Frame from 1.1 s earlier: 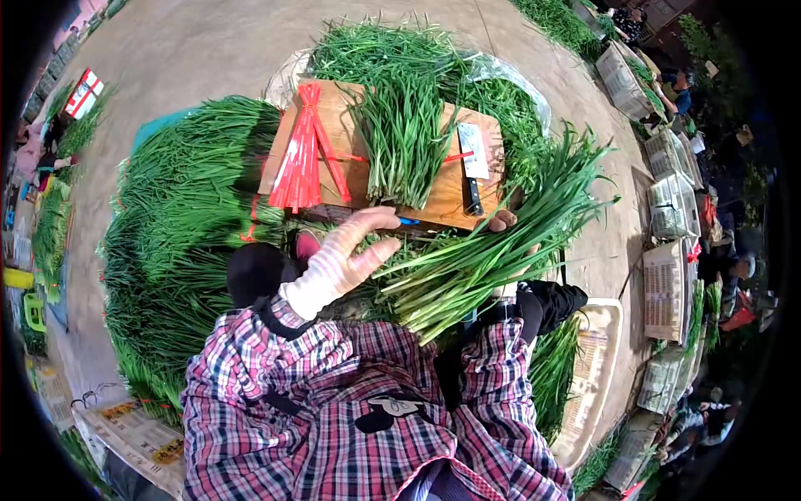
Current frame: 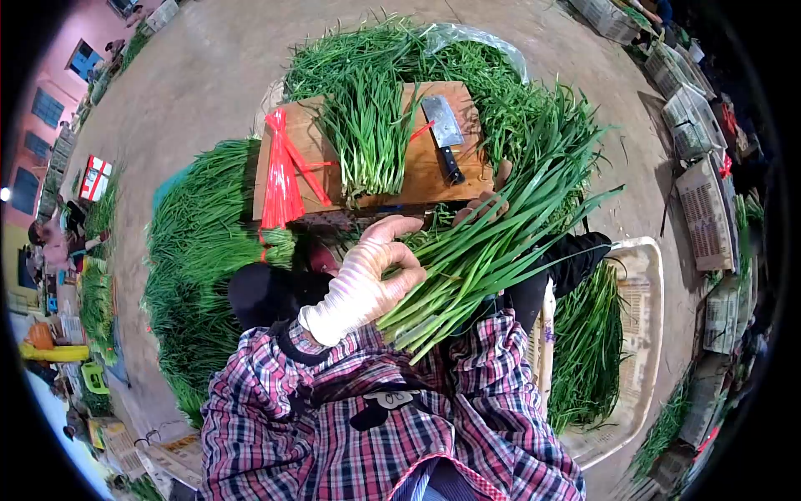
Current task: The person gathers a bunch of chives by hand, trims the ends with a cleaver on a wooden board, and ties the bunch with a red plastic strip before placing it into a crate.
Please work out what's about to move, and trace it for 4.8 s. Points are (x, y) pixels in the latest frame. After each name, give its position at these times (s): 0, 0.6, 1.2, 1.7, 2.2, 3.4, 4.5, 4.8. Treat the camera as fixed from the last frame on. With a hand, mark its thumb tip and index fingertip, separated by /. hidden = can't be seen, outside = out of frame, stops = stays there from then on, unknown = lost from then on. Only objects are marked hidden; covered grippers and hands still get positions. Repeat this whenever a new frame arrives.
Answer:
bunch of long green chives: (501, 244) (496, 245) (499, 250) (502, 248) (497, 247) (510, 250) (524, 244) (522, 246)
left hand: (419, 277)/(414, 274) (395, 266)/(392, 261) (311, 273)/(308, 270) (328, 280)/(329, 276) (357, 286)/(349, 287) (335, 278)/(327, 260) (444, 288)/(446, 270) (446, 282)/(452, 271)
right hand: (528, 218)/(510, 211) (530, 215)/(515, 204) (540, 203)/(529, 187) (545, 196)/(537, 177) (541, 198)/(536, 176) (543, 203)/(541, 173) stops

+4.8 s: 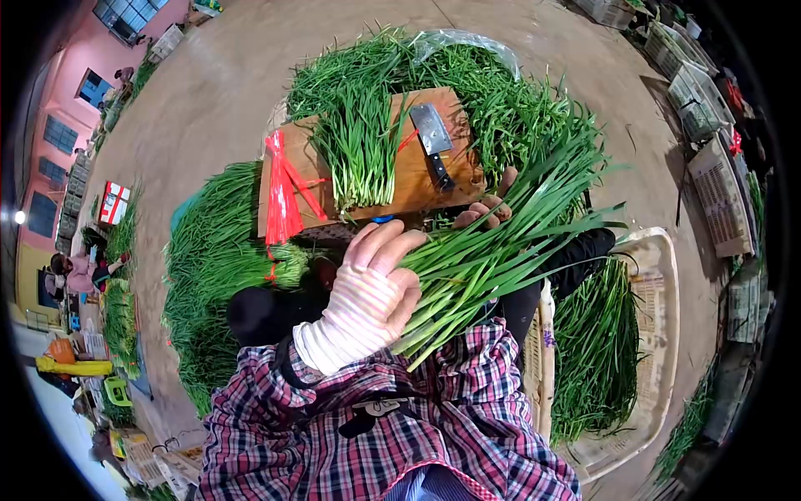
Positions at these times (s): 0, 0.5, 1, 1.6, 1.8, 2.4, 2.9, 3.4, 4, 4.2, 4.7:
bunch of long green chives: (497, 250) (484, 254) (489, 247) (487, 198) (437, 142) (324, 117) (336, 118) (338, 122) (347, 130) stops
left hand: (410, 291)/(411, 280) (327, 294)/(320, 292) (349, 290)/(340, 223) (439, 304)/(423, 229) (405, 262)/(374, 197) (336, 161)/(330, 153) (340, 167)/(320, 155) (350, 175)/(326, 157) (352, 168)/(328, 156) stops
right hand: (520, 209)/(510, 174) (520, 207)/(510, 182) (528, 226)/(501, 190) (505, 204)/(476, 176) (453, 151)/(427, 146) (316, 102)/(334, 103) (331, 115)/(351, 107) (336, 109)/(362, 104) (366, 154)/(373, 140) (359, 166)/(368, 150) (375, 157)/(382, 142)

